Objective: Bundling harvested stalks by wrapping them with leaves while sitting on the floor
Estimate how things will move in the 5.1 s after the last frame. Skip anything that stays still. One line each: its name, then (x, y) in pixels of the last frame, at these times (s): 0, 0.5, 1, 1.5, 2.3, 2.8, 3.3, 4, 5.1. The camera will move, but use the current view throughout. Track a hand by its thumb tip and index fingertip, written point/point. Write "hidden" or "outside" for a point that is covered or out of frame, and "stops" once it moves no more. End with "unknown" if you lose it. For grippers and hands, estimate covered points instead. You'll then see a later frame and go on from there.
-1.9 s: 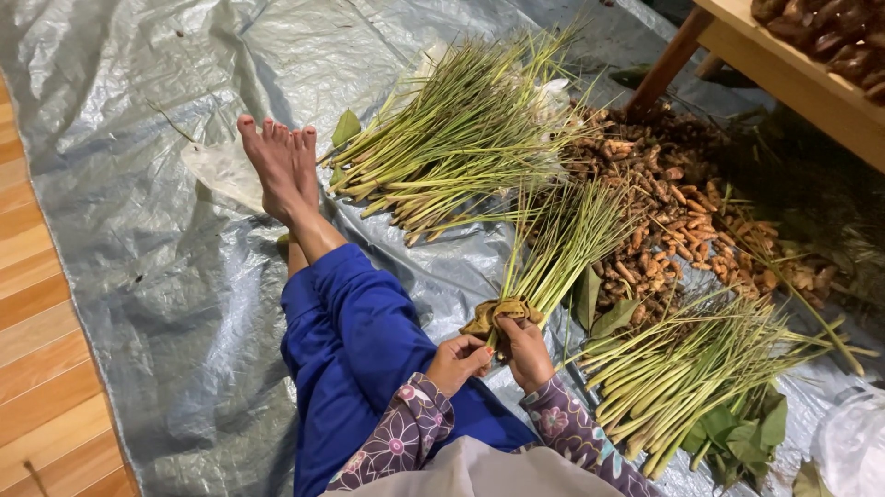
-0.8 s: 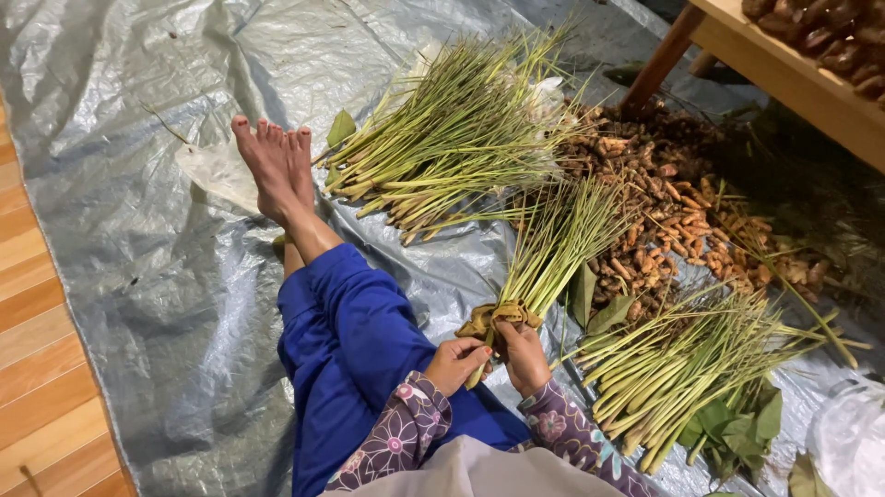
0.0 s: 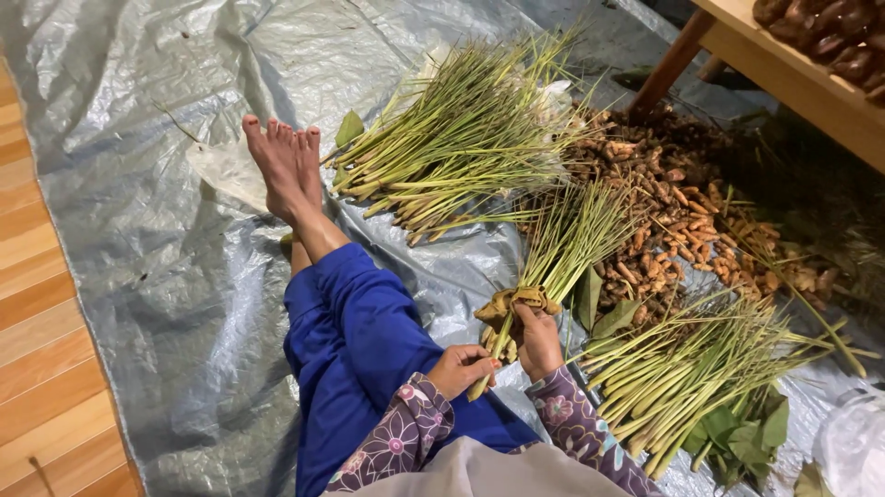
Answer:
olive-brown wiping cloth: (516, 305) (506, 317) (512, 311) (526, 306) (545, 295) (507, 317) (526, 303) (549, 285) (583, 262)
slender lemongrass stalk: (509, 318) (498, 332) (500, 331) (504, 335) (513, 343) (500, 337) (506, 339) (514, 344) (520, 343)
right hand: (513, 301)/(510, 297) (501, 317)/(501, 314) (507, 311)/(507, 306) (519, 302)/(521, 300) (543, 288)/(544, 290) (506, 317)/(504, 316) (521, 297)/(522, 296) (541, 278)/(546, 284) (583, 253)/(585, 264)

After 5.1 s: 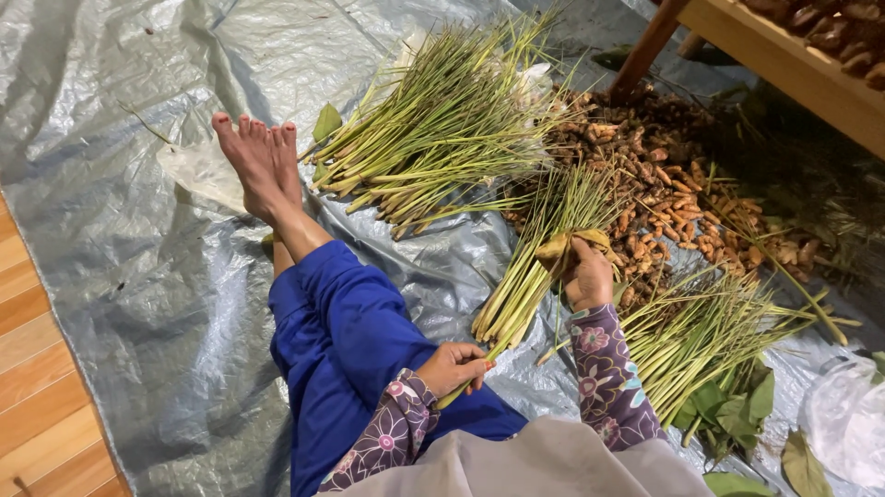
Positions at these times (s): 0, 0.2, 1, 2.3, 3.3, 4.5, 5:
olive-brown wiping cloth: (571, 247) (575, 244) (588, 233) (491, 317) (486, 323) (494, 315) (528, 291)
slender lemongrass stalk: (512, 331) (512, 331) (507, 330) (493, 300) (488, 299) (500, 290) (500, 287)
left hand: (490, 366)/(491, 366) (491, 366)/(492, 366) (485, 358)/(485, 360) (480, 343)/(480, 312) (480, 340)/(478, 335) (483, 347)/(486, 340) (480, 340)/(478, 334)
right hand: (571, 238)/(574, 249) (576, 233)/(579, 243) (594, 222)/(596, 231) (481, 314)/(478, 333) (469, 330)/(471, 350) (483, 316)/(485, 325) (519, 298)/(519, 325)

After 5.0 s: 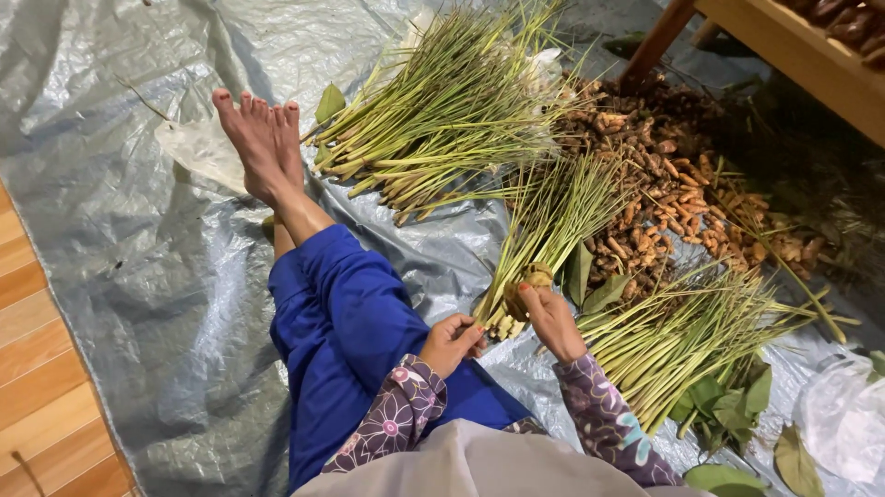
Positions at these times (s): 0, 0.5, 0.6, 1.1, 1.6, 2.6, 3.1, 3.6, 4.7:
olive-brown wiping cloth: (532, 280) (491, 312) (491, 314) (484, 327) (475, 318) (479, 310) (505, 279) (486, 299) (475, 315)
slender lemongrass stalk: (503, 276) (500, 266) (501, 264) (496, 244) (508, 254) (512, 259) (519, 258) stops
right hand: (523, 288)/(522, 315) (488, 324)/(501, 338) (488, 322)/(504, 299) (501, 309)/(484, 310) (488, 311)/(479, 307) (490, 306)/(488, 303) (522, 274)/(519, 272) (499, 295)/(494, 291) (480, 323)/(475, 300)

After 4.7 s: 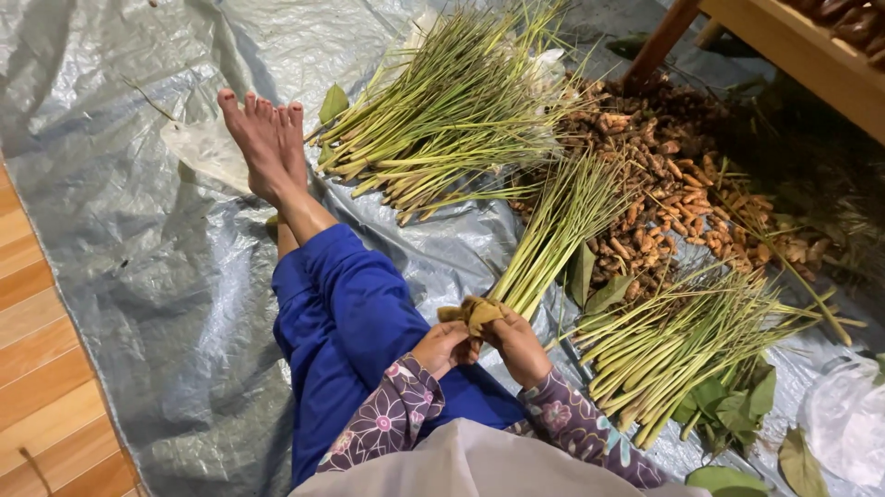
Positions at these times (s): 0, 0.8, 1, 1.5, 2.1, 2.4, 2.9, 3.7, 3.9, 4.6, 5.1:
olive-brown wiping cloth: (474, 315) (505, 292) (520, 278) (520, 277) (502, 296) (504, 290) (500, 294) (523, 271) (508, 293) (503, 293) (489, 314)
slender lemongrass stalk: (519, 262) (523, 270) (527, 271) (520, 268) (517, 271) (515, 278) (503, 290) (510, 293) (498, 282) (503, 292) (496, 279)
left hand: (472, 329)/(473, 336) (487, 333)/(492, 345) (488, 338)/(492, 349) (478, 327)/(485, 338) (484, 332)/(484, 345) (485, 341)/(486, 350) (489, 346)/(491, 344) (486, 344)/(488, 346) (481, 333)/(486, 334) (485, 338)/(489, 342) (479, 329)/(483, 330)
right hand: (479, 322)/(475, 299) (520, 284)/(517, 275) (537, 270)/(534, 263) (529, 263)/(515, 263) (514, 289)/(508, 281) (515, 283)/(512, 277) (507, 286)/(504, 278) (530, 263)/(526, 260) (516, 287)/(507, 281) (511, 289)/(508, 280) (484, 323)/(482, 323)

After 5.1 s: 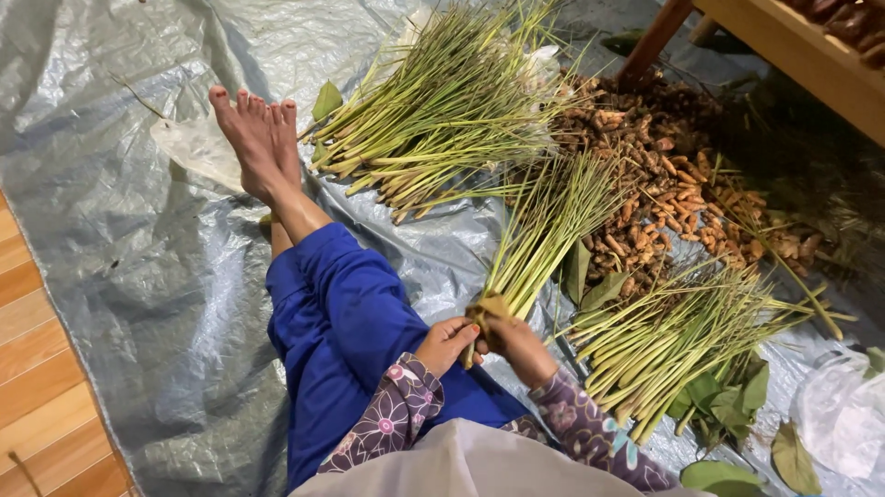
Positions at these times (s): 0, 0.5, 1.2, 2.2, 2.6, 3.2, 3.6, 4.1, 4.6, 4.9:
olive-brown wiping cloth: (488, 313) (530, 289) (512, 298) (658, 348) (628, 373) (627, 348) (540, 341) (490, 333) (538, 303) (464, 311)
slender lemongrass stalk: (495, 277) (546, 256) (535, 256) hidden hidden hidden hidden hidden hidden hidden
lemongrass stalk with forked tip: hidden hidden hidden hidden hidden (674, 325) (603, 309) (524, 239) (485, 221) (486, 221)
left hand: (478, 328)/(482, 329) (485, 340)/(490, 340) (474, 330)/(481, 328) (459, 316)/(467, 314) (470, 321)/(478, 318) (467, 323)/(474, 320) (481, 337)/(486, 330) (488, 350)/(493, 337) (470, 330)/(473, 323) (476, 334)/(476, 323)
right hand: (483, 323)/(481, 322) (522, 284)/(529, 275) (504, 289)/(516, 288) (644, 338)/(656, 336) (626, 358)/(634, 367) (623, 330)/(621, 334) (537, 335)/(536, 330) (483, 339)/(486, 318) (557, 285)/(535, 288) (464, 312)/(472, 276)

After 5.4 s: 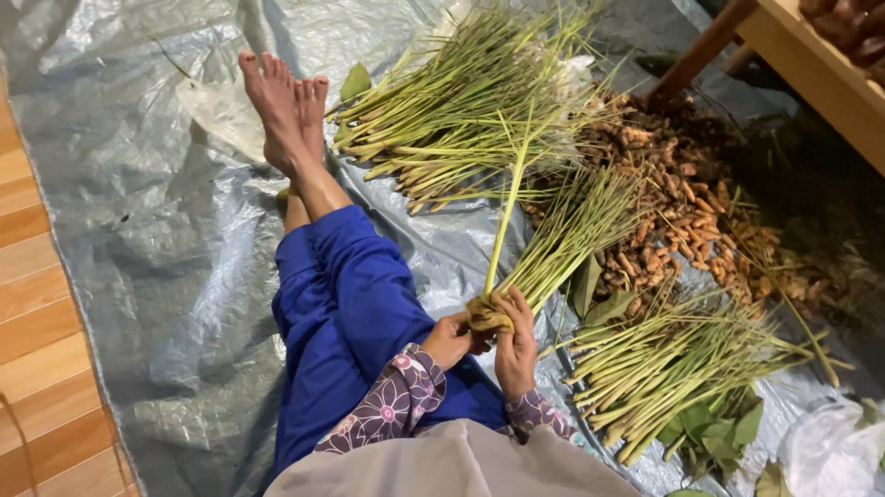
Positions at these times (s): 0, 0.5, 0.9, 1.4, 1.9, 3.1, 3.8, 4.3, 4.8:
olive-brown wiping cloth: (487, 313) (481, 315) (487, 307) (500, 284) (514, 284) (498, 296) (514, 286) (532, 266) (486, 311)
lemongrass stalk with forked tip: (506, 221) (499, 223) (523, 221) (536, 225) (518, 219) (530, 246) (537, 261) (546, 259) (521, 231)
left hand: (484, 339)/(489, 330) (485, 337)/(484, 310) (493, 341)/(494, 319) (500, 335)/(496, 325) (494, 327)/(491, 317) (503, 325)/(505, 328) (505, 346)/(508, 341) (490, 325)/(497, 336) (485, 317)/(485, 313)
right hand: (504, 322)/(497, 298) (491, 322)/(495, 302) (492, 315)/(490, 308) (507, 282)/(500, 275) (511, 291)/(493, 288) (510, 292)/(493, 286) (522, 288)/(514, 278) (540, 265)/(528, 258) (497, 320)/(485, 309)

